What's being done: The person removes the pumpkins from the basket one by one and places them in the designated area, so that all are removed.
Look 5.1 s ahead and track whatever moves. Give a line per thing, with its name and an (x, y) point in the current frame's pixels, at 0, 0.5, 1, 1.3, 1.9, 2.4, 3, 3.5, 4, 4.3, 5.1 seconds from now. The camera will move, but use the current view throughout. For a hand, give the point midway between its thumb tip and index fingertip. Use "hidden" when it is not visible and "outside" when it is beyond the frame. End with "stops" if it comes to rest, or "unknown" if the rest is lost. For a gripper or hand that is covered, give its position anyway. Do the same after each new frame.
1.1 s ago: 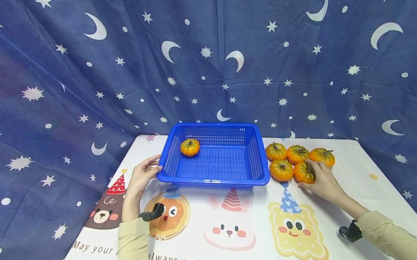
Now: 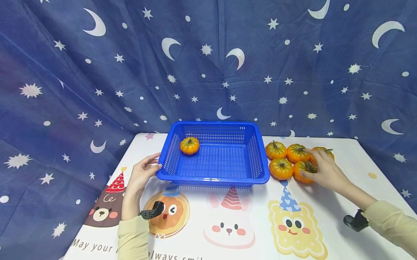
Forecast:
right hand: (302, 162) (293, 153) (282, 142) (275, 136) (252, 129) (231, 128) (207, 132) (195, 135) (188, 139) (186, 142) (187, 145)

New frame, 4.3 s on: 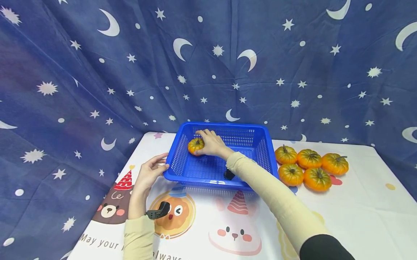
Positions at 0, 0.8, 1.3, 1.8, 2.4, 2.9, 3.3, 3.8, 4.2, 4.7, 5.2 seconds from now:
small orange pumpkin: (196, 147) (196, 147) (196, 147) (196, 147) (201, 148) (209, 148) (212, 149) (227, 152) (245, 155) (268, 159) (290, 163)
right hand: (194, 143) (195, 146) (194, 148) (194, 149) (199, 149) (206, 150) (210, 150) (224, 153) (242, 157) (264, 160) (286, 164)

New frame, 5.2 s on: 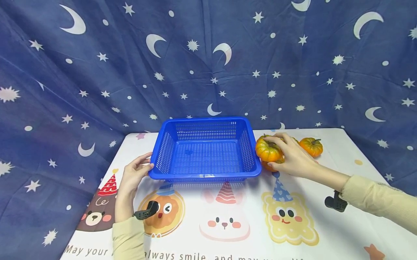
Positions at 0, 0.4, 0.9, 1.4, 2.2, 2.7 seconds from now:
small orange pumpkin: (269, 149) (286, 153) (305, 155) (318, 159) (322, 163) hidden
right hand: (266, 151) (283, 154) (302, 156) (315, 159) (319, 164) unknown

